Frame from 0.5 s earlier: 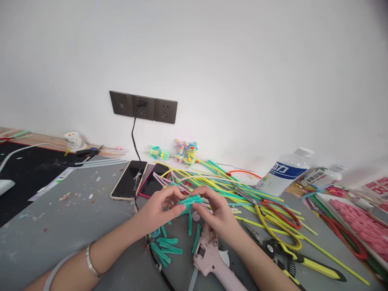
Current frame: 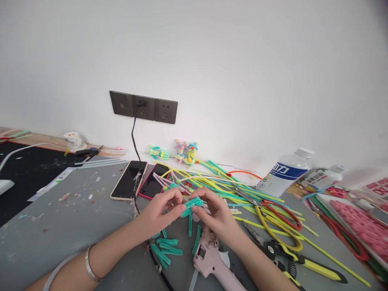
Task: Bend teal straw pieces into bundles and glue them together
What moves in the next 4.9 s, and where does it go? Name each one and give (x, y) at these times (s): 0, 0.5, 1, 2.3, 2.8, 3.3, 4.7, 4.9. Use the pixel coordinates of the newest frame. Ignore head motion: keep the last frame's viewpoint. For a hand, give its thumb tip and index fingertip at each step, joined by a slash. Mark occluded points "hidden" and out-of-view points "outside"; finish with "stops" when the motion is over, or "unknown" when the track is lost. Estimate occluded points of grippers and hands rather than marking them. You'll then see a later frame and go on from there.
teal pipe-cleaner bundle: (192, 204) (192, 206) (193, 207) (192, 202) (192, 203) (187, 196) (193, 208) (193, 211)
pink hot glue gun: (210, 257) (210, 257) (210, 257) (210, 257) (210, 257) (210, 257) (263, 261) (250, 258)
left hand: (185, 204)/(179, 210) (184, 211)/(190, 207) (186, 217)/(191, 209) (184, 207)/(187, 197) (184, 206)/(188, 198) (181, 198)/(180, 193) (187, 212)/(187, 205) (186, 213)/(189, 207)
right hand: (193, 204)/(190, 201) (195, 203)/(192, 201) (196, 202)/(193, 201) (202, 204)/(198, 199) (202, 205)/(199, 200) (241, 205)/(240, 209) (271, 273)/(236, 260) (257, 270)/(226, 263)

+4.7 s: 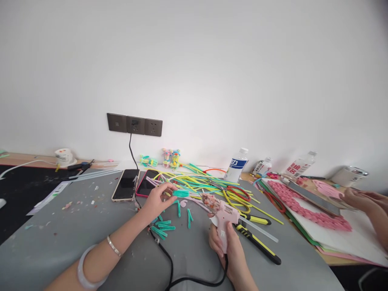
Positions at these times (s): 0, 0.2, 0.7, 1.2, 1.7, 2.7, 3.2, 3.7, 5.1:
teal pipe-cleaner bundle: (181, 194) (181, 196) (181, 197) (181, 198) (181, 195) (181, 196) (180, 194) (179, 190) (174, 184)
pink hot glue gun: (223, 215) (216, 215) (206, 215) (206, 216) (209, 214) (207, 216) (210, 215) hidden (204, 236)
left hand: (177, 197)/(177, 193) (176, 198)/(178, 194) (177, 200)/(179, 196) (177, 201)/(179, 196) (176, 198)/(177, 194) (176, 198)/(179, 195) (175, 196)/(177, 194) (173, 193)/(174, 189) (170, 187)/(170, 184)
right hand: (226, 218)/(210, 220) (219, 218)/(204, 224) (207, 219)/(196, 230) (207, 220)/(196, 228) (208, 219)/(198, 231) (206, 222)/(195, 235) (207, 220)/(196, 230) unknown

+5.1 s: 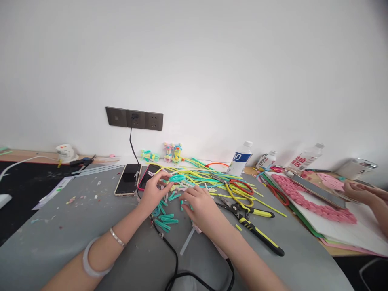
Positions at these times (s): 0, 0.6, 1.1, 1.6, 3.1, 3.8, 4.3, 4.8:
short teal pipe-cleaner piece: (182, 205) (182, 205) (181, 207) (186, 180) (182, 164) (179, 166) (179, 169) (183, 163)
right hand: (185, 202)/(181, 202) (179, 195)/(176, 196) (185, 203)/(180, 207) (193, 185)/(191, 187) (184, 170)/(186, 174) (179, 172)/(183, 176) (179, 175)/(182, 178) (181, 169)/(179, 167)

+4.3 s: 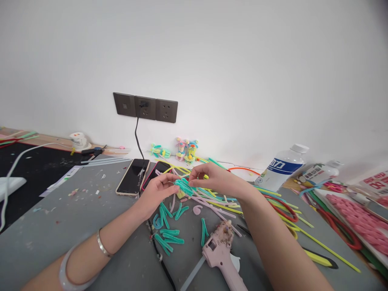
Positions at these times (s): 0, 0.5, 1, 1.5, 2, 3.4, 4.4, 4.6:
short teal pipe-cleaner piece: (188, 182) (195, 174) (190, 177) (190, 177) (186, 183) (185, 187) hidden hidden
right hand: (189, 183)/(193, 188) (192, 176)/(190, 172) (193, 178)/(192, 176) (192, 180)/(195, 183) (190, 184)/(191, 189) (189, 186)/(190, 191) (188, 187)/(188, 191) (185, 179)/(186, 184)

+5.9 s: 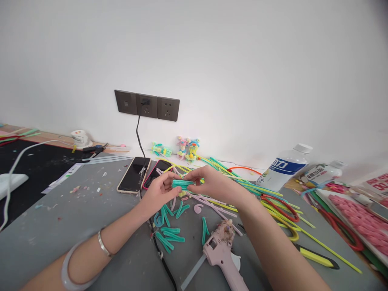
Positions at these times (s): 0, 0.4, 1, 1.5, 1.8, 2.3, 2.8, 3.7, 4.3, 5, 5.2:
teal pipe-cleaner bundle: (182, 184) (180, 182) (181, 182) (179, 180) (181, 181) (183, 183) (188, 195) (188, 199) (191, 198) (189, 196) (191, 199)
pink hot glue gun: (219, 250) (219, 250) (219, 250) (219, 250) (219, 250) (225, 247) (272, 259) (228, 227) (236, 229) (246, 233) (237, 231)
left hand: (184, 187)/(181, 181) (183, 185)/(179, 180) (183, 185)/(179, 179) (179, 179)/(178, 177) (181, 185)/(180, 178) (181, 182)/(179, 184) (188, 197)/(189, 189) (190, 205)/(194, 198) (190, 204)/(192, 195) (188, 201)/(190, 192) (190, 206)/(191, 196)
right hand: (190, 188)/(182, 188) (188, 187)/(181, 182) (189, 184)/(185, 183) (212, 184)/(209, 167) (226, 247)/(226, 236) (227, 267)/(231, 251) (272, 270)/(248, 268) (231, 238)/(227, 264) (236, 242)/(230, 262) (246, 244)/(231, 251) (236, 243)/(224, 258)

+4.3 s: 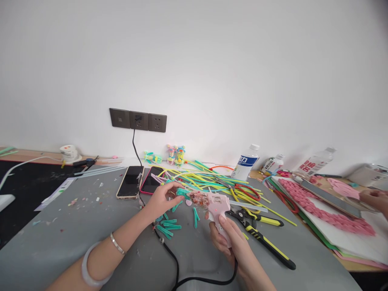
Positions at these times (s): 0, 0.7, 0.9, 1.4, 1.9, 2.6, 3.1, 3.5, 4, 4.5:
teal pipe-cleaner bundle: (184, 192) (183, 191) (184, 193) (184, 193) (183, 192) (183, 190) (179, 184) (175, 180) (175, 180) (179, 184)
pink hot glue gun: (217, 207) (224, 208) (217, 207) (216, 206) (221, 206) (224, 206) (222, 215) (211, 226) (211, 232) (253, 219)
left hand: (184, 196)/(185, 190) (182, 194)/(182, 187) (184, 197)/(184, 191) (184, 196)/(184, 190) (182, 195)/(183, 188) (182, 194)/(182, 187) (179, 187)/(178, 182) (174, 183)/(174, 177) (174, 183)/(173, 177) (179, 188)/(178, 182)
right hand: (217, 214)/(216, 231) (223, 213)/(216, 224) (217, 214)/(212, 229) (216, 214)/(210, 228) (220, 212)/(214, 224) (223, 212)/(215, 220) (222, 221)/(221, 209) (217, 240)/(219, 222) (218, 246)/(219, 227) (259, 233)/(250, 243)

